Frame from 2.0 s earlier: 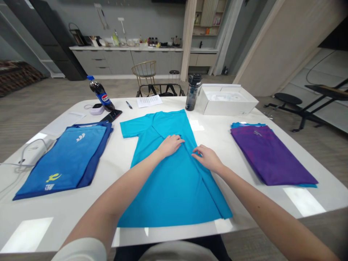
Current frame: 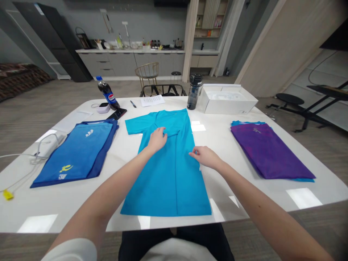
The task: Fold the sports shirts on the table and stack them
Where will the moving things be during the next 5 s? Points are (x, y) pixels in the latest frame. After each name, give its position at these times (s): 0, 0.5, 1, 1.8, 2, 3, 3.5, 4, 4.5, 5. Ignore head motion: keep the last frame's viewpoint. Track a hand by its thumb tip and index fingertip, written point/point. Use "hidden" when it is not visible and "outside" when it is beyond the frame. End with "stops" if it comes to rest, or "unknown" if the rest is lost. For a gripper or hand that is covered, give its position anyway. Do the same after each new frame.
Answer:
turquoise T-shirt with white print: (167, 159) (166, 159) (165, 155) (164, 145) (172, 154) (176, 154) (176, 156) (175, 157) (176, 152) (175, 158)
left hand: (166, 134)/(166, 129) (162, 121)/(162, 122) (137, 120)/(135, 118) (161, 97)/(159, 98) (173, 102)/(172, 102) (165, 109)/(167, 107) (172, 129)/(172, 124) (164, 151)/(163, 149) (158, 172)/(157, 169) (168, 201)/(171, 196)
right hand: (190, 153)/(194, 157) (184, 136)/(183, 133) (174, 127)/(174, 123) unknown

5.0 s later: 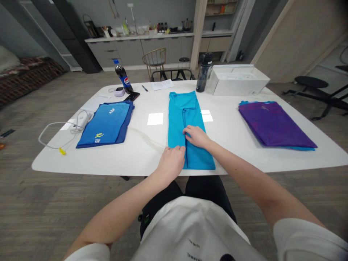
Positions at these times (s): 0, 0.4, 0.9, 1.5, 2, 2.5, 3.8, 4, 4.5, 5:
turquoise T-shirt with white print: (186, 126) (188, 128) (189, 128) (189, 127) (188, 129) (187, 129) (188, 114) (186, 114) (187, 105) (186, 108)
left hand: (181, 155)/(183, 153) (180, 155)/(186, 156) (178, 160)/(178, 158) (186, 149)/(180, 145) (173, 141)/(178, 142) (169, 140)/(173, 139) (177, 102)/(177, 102) (179, 109)/(176, 111) (175, 87)/(175, 89) (177, 95)/(177, 89)
right hand: (186, 135)/(183, 135) (188, 151)/(186, 152) (192, 155)/(191, 156) (185, 124)/(187, 125) (186, 125)/(188, 126) (186, 126)/(188, 126) (201, 100)/(202, 102) (195, 108)/(199, 111) (201, 86)/(200, 90) (191, 94)/(192, 89)

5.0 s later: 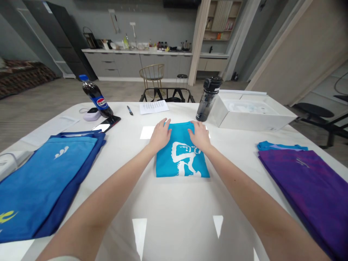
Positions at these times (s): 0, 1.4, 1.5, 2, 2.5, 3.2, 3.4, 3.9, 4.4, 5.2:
turquoise T-shirt with white print: (182, 150) (179, 150) (179, 151) (180, 159) (183, 220) (182, 203) (182, 204) (193, 226) hidden (314, 194)
left hand: (170, 130)/(171, 121) (180, 170)/(176, 155) (175, 173)/(171, 157) (158, 183)/(162, 178) outside (163, 167)/(156, 161) (163, 168)/(159, 162) (180, 173)/(177, 167) unknown
right hand: (190, 130)/(191, 123) (185, 169)/(188, 155) (190, 172)/(194, 157) (205, 180)/(206, 180) outside (200, 166)/(203, 163) (202, 166)/(203, 163) (235, 193)/(230, 188) unknown

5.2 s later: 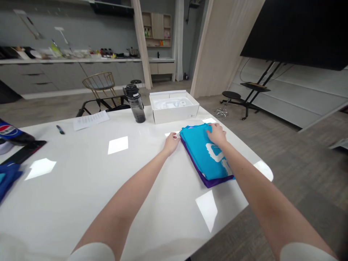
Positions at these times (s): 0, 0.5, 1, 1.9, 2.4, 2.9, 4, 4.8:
blue Yantai Marathon T-shirt: (2, 178) (2, 178) outside outside (68, 214) (126, 191) (111, 199) hidden
left hand: (179, 138)/(176, 134) (152, 161)/(156, 159) outside (60, 238)/(63, 238) (90, 176)/(86, 167) (135, 161)/(133, 152) (81, 167)/(80, 160) unknown
right hand: (207, 130)/(209, 125) (160, 159)/(160, 161) (45, 211)/(51, 207) (62, 184)/(70, 180) (109, 216)/(109, 214) (139, 204)/(140, 203) (147, 155)/(150, 154) (145, 155)/(149, 154)

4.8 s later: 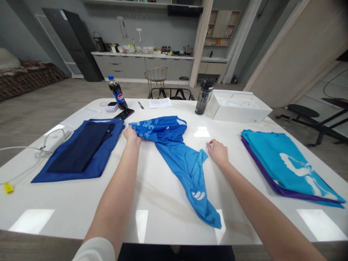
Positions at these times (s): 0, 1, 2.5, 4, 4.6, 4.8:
blue Yantai Marathon T-shirt: hidden (180, 157) (187, 142) (180, 146) (176, 167) (177, 166)
right hand: (209, 143)/(210, 144) (197, 130)/(193, 129) (198, 124)/(201, 120) (189, 186)/(190, 170) (207, 221)/(206, 215) (221, 217)/(227, 218)

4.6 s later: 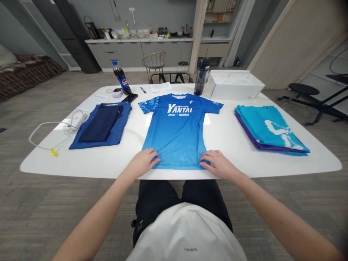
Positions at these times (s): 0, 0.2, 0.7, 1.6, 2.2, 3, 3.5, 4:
blue Yantai Marathon T-shirt: (177, 130) (178, 131) (182, 132) (183, 136) (183, 139) (182, 136) stops
left hand: (159, 161)/(158, 161) (164, 165)/(164, 164) (162, 160)/(156, 159) (171, 125)/(168, 118) (163, 109)/(157, 106) (168, 101)/(165, 96) (187, 108)/(184, 104) (182, 105)/(179, 101)
right hand: (201, 164)/(201, 163) (212, 163)/(217, 165) (215, 159)/(219, 162) (199, 124)/(201, 118) (207, 108)/(211, 107) (201, 102)/(203, 100) (190, 103)/(191, 102) (188, 103)/(190, 100)

